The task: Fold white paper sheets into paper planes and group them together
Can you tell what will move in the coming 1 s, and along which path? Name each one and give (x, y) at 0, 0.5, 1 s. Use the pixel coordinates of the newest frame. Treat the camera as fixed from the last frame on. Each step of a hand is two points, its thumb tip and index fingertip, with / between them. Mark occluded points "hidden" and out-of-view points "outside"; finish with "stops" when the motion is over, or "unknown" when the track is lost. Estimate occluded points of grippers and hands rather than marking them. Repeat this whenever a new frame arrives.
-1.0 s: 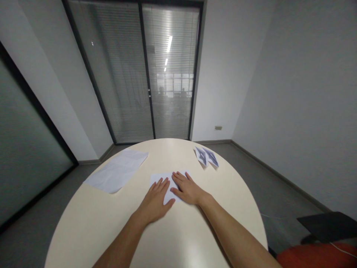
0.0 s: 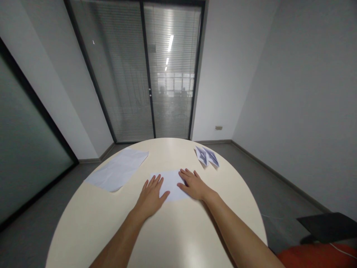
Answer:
right hand: (178, 184)/(178, 172) (170, 197)/(168, 180) (170, 200)/(168, 179)

